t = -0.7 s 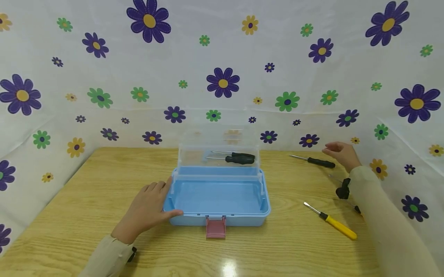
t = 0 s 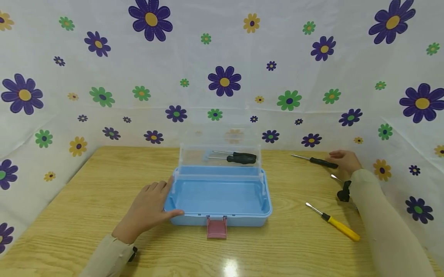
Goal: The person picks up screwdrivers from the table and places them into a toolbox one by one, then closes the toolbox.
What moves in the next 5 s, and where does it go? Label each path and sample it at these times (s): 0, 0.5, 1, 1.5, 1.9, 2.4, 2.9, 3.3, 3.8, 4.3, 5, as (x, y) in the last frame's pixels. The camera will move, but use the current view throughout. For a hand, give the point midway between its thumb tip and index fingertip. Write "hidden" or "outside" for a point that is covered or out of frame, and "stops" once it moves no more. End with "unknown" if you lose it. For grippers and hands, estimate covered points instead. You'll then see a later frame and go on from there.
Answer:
black-handled screwdriver: (314, 160) (315, 161) (315, 160) (315, 160) (315, 161) (314, 160) (314, 158) (314, 155) (314, 151) (309, 147) (303, 143)
right hand: (314, 155) (312, 159) (311, 162) (311, 164) (310, 164) (311, 163) (310, 162) (311, 159) (311, 154) (308, 150) (303, 146)

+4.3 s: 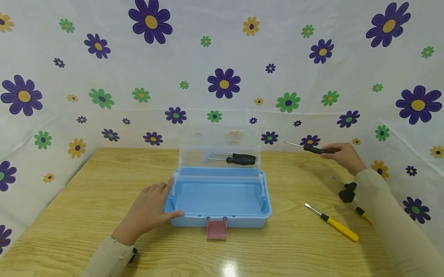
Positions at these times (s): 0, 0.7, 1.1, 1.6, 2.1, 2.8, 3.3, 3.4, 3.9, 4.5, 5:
black-handled screwdriver: (308, 148) (302, 144) (295, 142) (282, 142) (268, 145) (254, 151) (245, 154) (243, 154) (235, 157) (230, 163) (229, 166)
right hand: (306, 151) (302, 147) (296, 145) (285, 145) (272, 147) (260, 152) (251, 156) (249, 156) (240, 157) (235, 163) (235, 163)

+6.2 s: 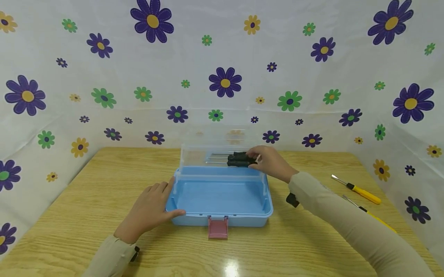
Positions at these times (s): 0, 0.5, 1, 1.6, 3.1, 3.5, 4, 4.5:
right hand: (239, 160) (241, 159) (254, 156) (279, 149) (336, 151) (341, 158) (347, 167) (348, 176)

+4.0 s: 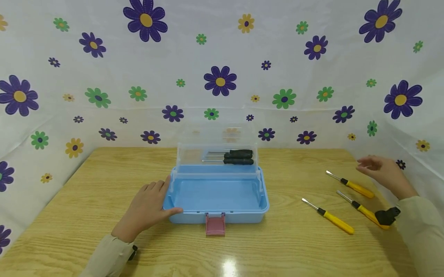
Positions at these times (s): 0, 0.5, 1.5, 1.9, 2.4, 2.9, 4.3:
yellow-handled screwdriver: (350, 184) (350, 184) (350, 184) (350, 184) (350, 184) (349, 183) (339, 170)
right hand: (340, 163) (342, 172) (341, 183) (340, 185) unknown

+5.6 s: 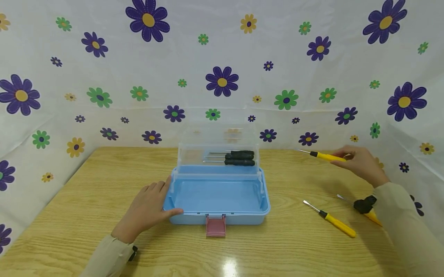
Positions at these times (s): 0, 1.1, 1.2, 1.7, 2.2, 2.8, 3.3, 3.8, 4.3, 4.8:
yellow-handled screwdriver: (323, 155) (292, 148) (288, 148) (269, 149) (251, 151) (237, 159) (234, 162) (232, 164) (232, 168) (232, 168)
right hand: (316, 158) (289, 150) (286, 150) (269, 151) (252, 153) (238, 159) (236, 162) stops

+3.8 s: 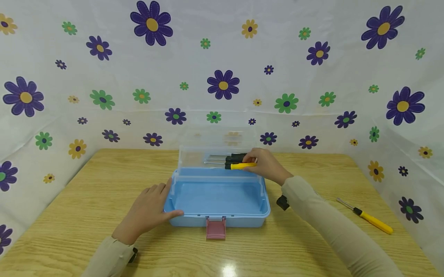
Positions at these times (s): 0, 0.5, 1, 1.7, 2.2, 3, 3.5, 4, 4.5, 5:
right hand: (235, 164) (235, 165) (237, 165) (249, 161) (274, 157) (315, 160) (328, 172) (336, 181) (342, 189) (344, 197)

